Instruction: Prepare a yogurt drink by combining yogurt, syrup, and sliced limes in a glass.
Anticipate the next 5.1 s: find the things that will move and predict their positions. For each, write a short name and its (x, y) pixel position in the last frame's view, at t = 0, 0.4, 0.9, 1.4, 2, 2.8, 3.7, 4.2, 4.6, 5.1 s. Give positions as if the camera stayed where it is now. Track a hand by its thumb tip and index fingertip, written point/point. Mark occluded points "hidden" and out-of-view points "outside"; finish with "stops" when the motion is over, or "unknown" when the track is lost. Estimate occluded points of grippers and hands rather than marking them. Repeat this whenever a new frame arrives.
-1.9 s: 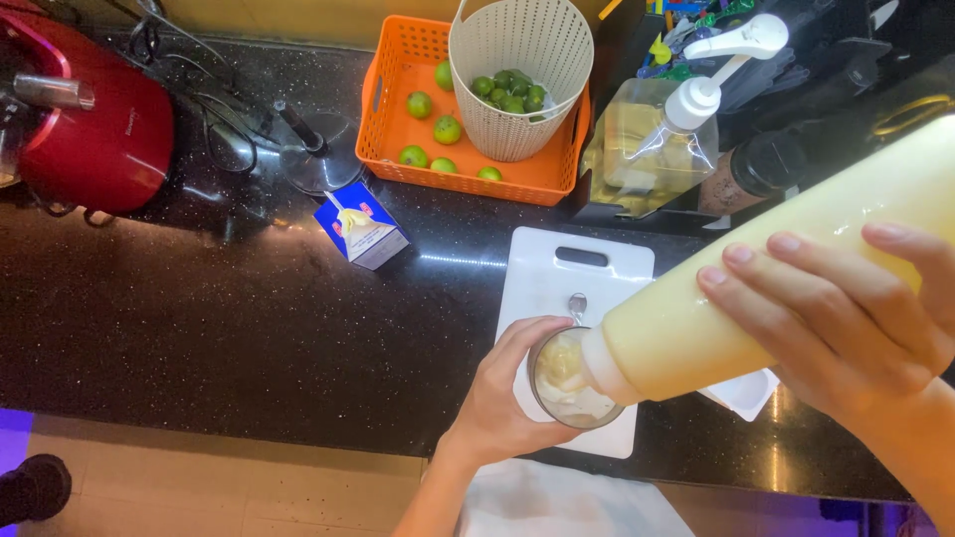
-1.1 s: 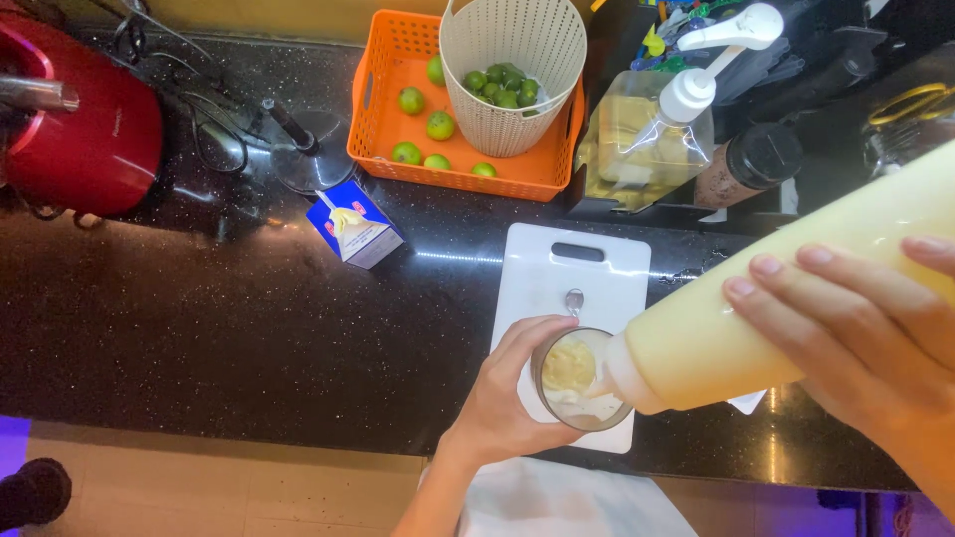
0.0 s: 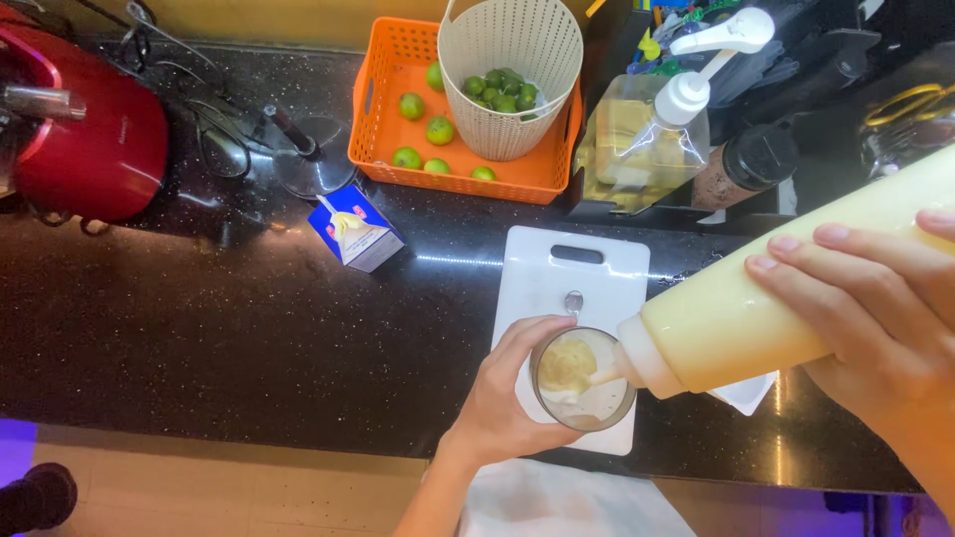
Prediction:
squeeze bottle of pale yellow syrup: (791, 288) (789, 287) (793, 285) (791, 284) (757, 303) (715, 305) (752, 268) (751, 267) (748, 278) (748, 278)
glass of yogurt: (582, 379) (581, 377) (582, 374) (583, 372) (590, 368) (596, 360) (592, 337) (602, 332) (445, 298) (409, 325)
left hand: (586, 429)/(570, 322) (583, 428)/(567, 322) (587, 425)/(569, 318) (586, 422)/(570, 316) (591, 416)/(577, 314) (605, 410)/(586, 309) (607, 378)/(579, 293) (622, 370)/(585, 287) (488, 312)/(422, 278) (458, 343)/(350, 328)
right hand: (789, 296)/(759, 257) (782, 288)/(760, 256) (784, 302)/(744, 264) (755, 298)/(753, 258) (760, 313)/(735, 275) (713, 312)/(698, 276) (691, 281)/(747, 255) (688, 302)/(727, 270) (610, 387)/(607, 389) (523, 317)/(518, 302)

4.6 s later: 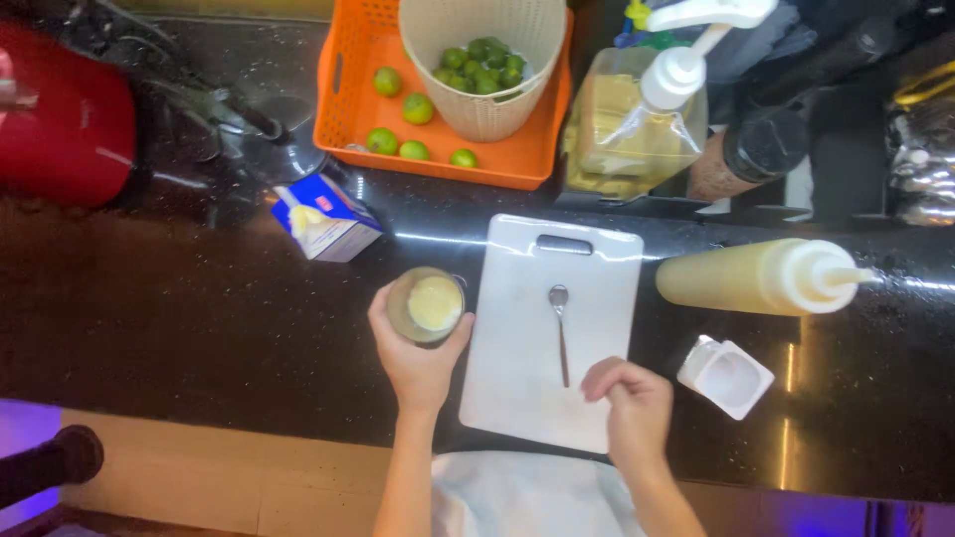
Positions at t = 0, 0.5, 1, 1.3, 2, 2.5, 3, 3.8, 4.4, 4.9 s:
glass of yogurt: (425, 306) (391, 335) stops
orange plastic tray: (442, 94) (442, 94) (446, 103) (444, 122) (434, 193) (404, 208) (406, 206) (401, 204) stops
white perforated basket of limes: (482, 57) (482, 57) (490, 61) (490, 74) (467, 169) (443, 209) (446, 226) (442, 227) stops
small blue carton with straw: (325, 218) (325, 218) (325, 218) (325, 218) (317, 270) (311, 276) stops
left hand: (472, 318)/(403, 283) (440, 352)/(326, 338) (487, 242)/(476, 219) (475, 232)/(456, 224) (510, 307)/(427, 268) (511, 302)/(507, 286) (520, 316)/(516, 296) stops
right hand: (603, 394)/(599, 397) (510, 324)/(506, 306) (499, 202)/(504, 181) (505, 213)/(501, 201) (467, 334)/(467, 302) (563, 297)/(550, 291) (474, 243)/(485, 224) (468, 257)/(485, 249) (481, 249)/(489, 226) (499, 237)/(490, 218)

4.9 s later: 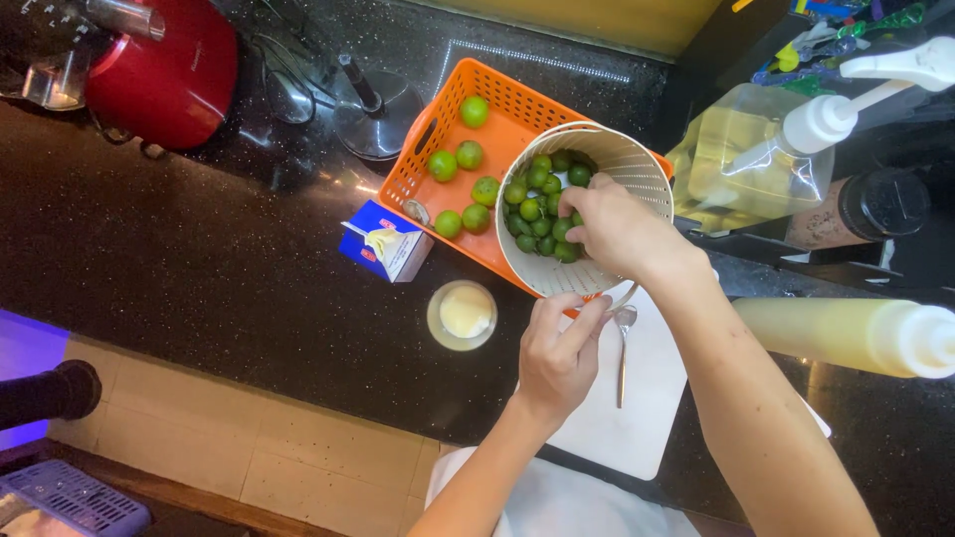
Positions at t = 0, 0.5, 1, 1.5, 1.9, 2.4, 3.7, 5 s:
orange plastic tray: (521, 182) (517, 182) (521, 180) (525, 165) (534, 113) (555, 81) stops
white perforated basket of limes: (583, 210) (567, 203) (568, 176) (577, 141) (587, 77) (604, 51) stops
small green lime: hidden (613, 218) (602, 231) (595, 240) (591, 245) (605, 246) (616, 342) outside
small metal spoon: (622, 351) (622, 351) (622, 351) (622, 351) (622, 351) (622, 351) (681, 313) (666, 319)
left hand: (597, 317)/(602, 296) (599, 314)/(594, 289) (581, 290)/(579, 244) (586, 296)/(520, 260) (590, 230)/(546, 199) (600, 232)/(585, 201) (621, 351)/(609, 334) outside
right hand: (576, 234)/(568, 214) (608, 207)/(600, 208) (589, 300)/(562, 344) (590, 276)/(566, 304) (600, 211)/(576, 228) (628, 222)/(592, 219) (659, 376)/(669, 349) outside

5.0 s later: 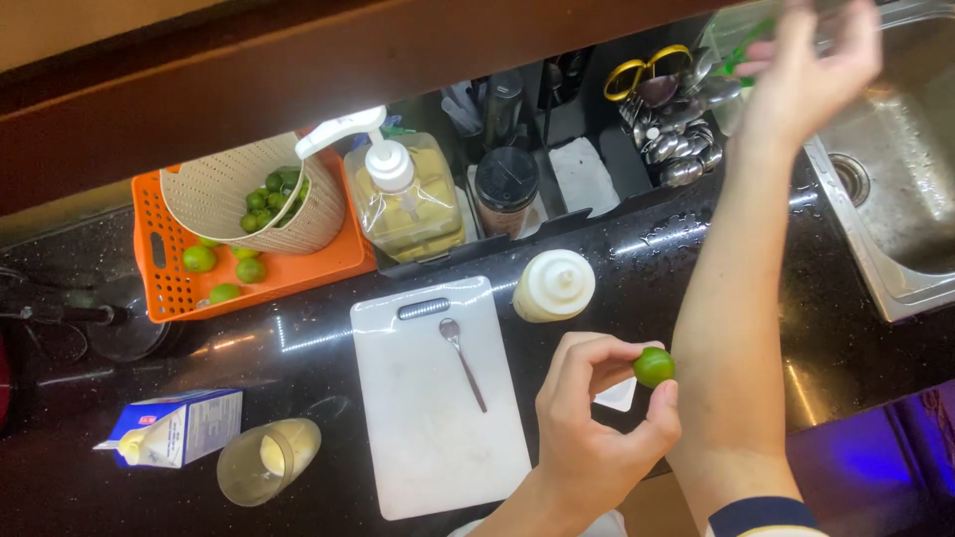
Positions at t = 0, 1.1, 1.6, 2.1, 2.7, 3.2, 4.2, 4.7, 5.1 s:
small green lime: (654, 367) (426, 435) (426, 431) (429, 424) stops
kitchen knife with wooden handle: hidden (580, 391) (488, 425) (470, 436) (449, 440) (444, 438) (445, 430) (451, 440) (450, 447)
left hand: (669, 385)/(635, 352) (433, 448)/(415, 435) (432, 444)/(417, 434) (424, 436)/(421, 418) stops
right hand: outside (561, 519)/(589, 507) (512, 513)/(500, 463) (473, 492)/(476, 484) (461, 496)/(470, 482) (458, 495)/(467, 483) (457, 487)/(467, 475) (462, 502)/(475, 494) (464, 509)/(477, 508)

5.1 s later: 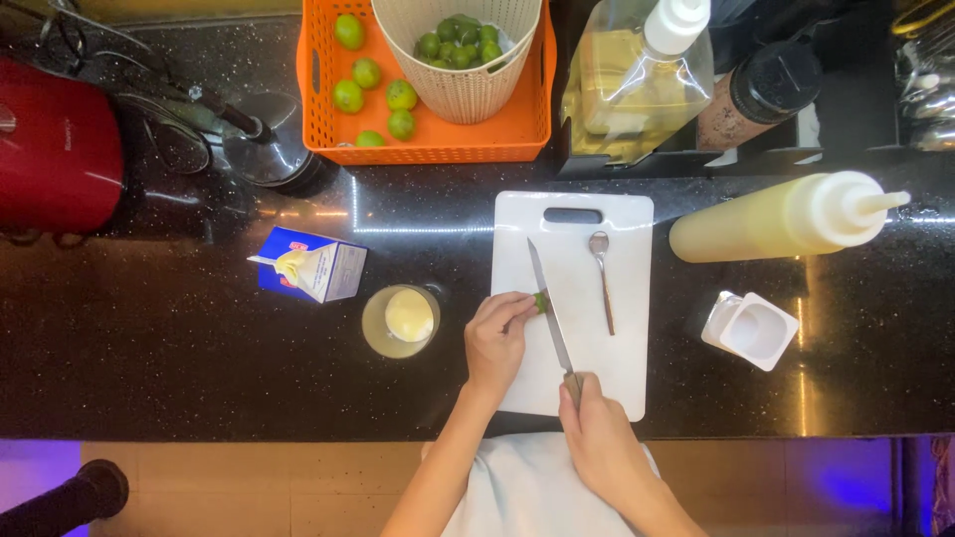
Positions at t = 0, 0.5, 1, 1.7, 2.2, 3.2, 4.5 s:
kitchen knife with wooden handle: (555, 331) (556, 329) (558, 330) (552, 315) (553, 324) (549, 324) (544, 314)
right hand: (562, 390)/(570, 395) (563, 385)/(573, 392) (566, 387)/(576, 395) (559, 366)/(571, 374) (559, 377)/(569, 382) (562, 373)/(574, 373) (552, 363)/(565, 364)

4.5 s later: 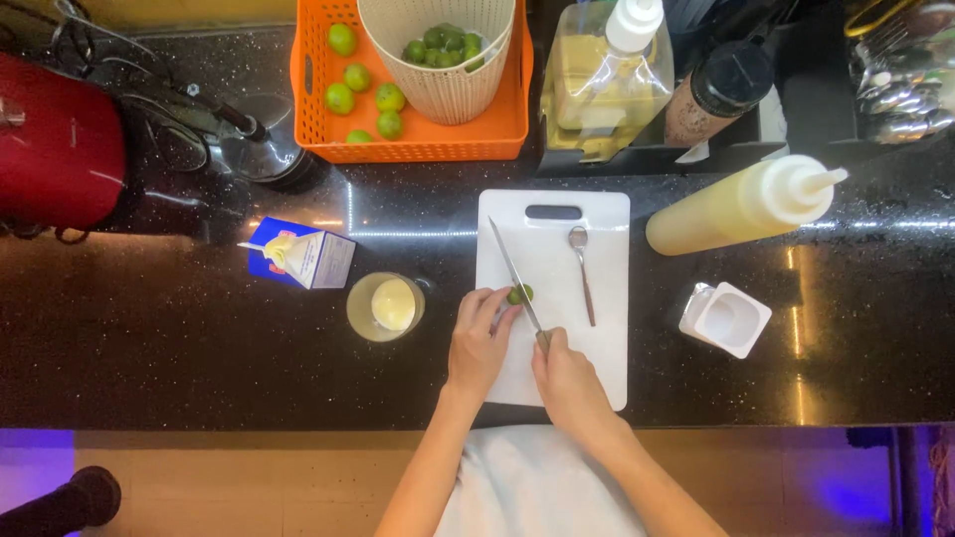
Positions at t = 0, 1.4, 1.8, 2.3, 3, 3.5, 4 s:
small green lime: (519, 294) hidden hidden (550, 298) stops
kitchen knife with wooden handle: (527, 303) (590, 305) stops
left hand: (515, 311)/(507, 289) (594, 219)/(561, 171) (629, 147)/(591, 102) outside/(950, 43) outside outside outside
right hand: (536, 352)/(549, 354) (592, 250)/(598, 212) (639, 179)/(629, 110) outside outside outside outside

